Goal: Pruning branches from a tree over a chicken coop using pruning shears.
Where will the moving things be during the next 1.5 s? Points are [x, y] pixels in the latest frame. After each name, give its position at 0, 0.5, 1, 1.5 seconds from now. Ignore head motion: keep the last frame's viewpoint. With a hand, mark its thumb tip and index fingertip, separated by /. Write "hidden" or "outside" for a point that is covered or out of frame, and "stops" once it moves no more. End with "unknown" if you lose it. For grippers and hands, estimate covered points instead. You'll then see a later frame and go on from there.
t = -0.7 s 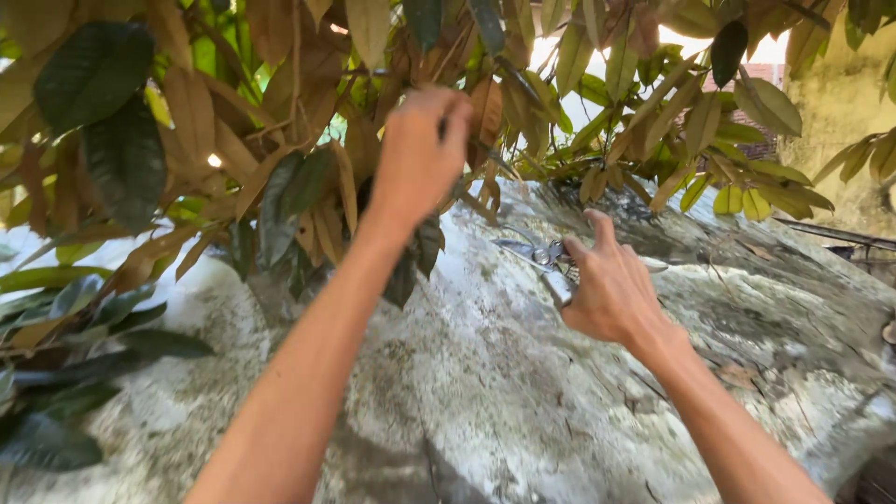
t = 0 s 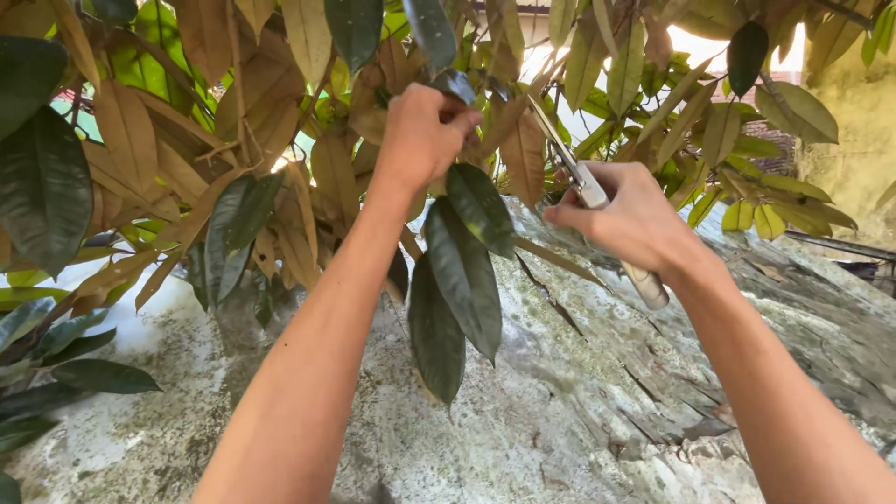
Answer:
pruning shears with pale handles: [591, 193] [575, 151] [585, 134] [575, 122]
small branch with dark green leaves: [459, 245] [489, 265] [470, 264] [481, 265]
left hand: [478, 113]/[469, 113] [488, 151]/[486, 153] [479, 149]/[470, 147] [491, 150]/[478, 151]
right hand: [554, 218]/[578, 218] [548, 181]/[566, 184] [581, 164]/[587, 119] [560, 153]/[572, 147]

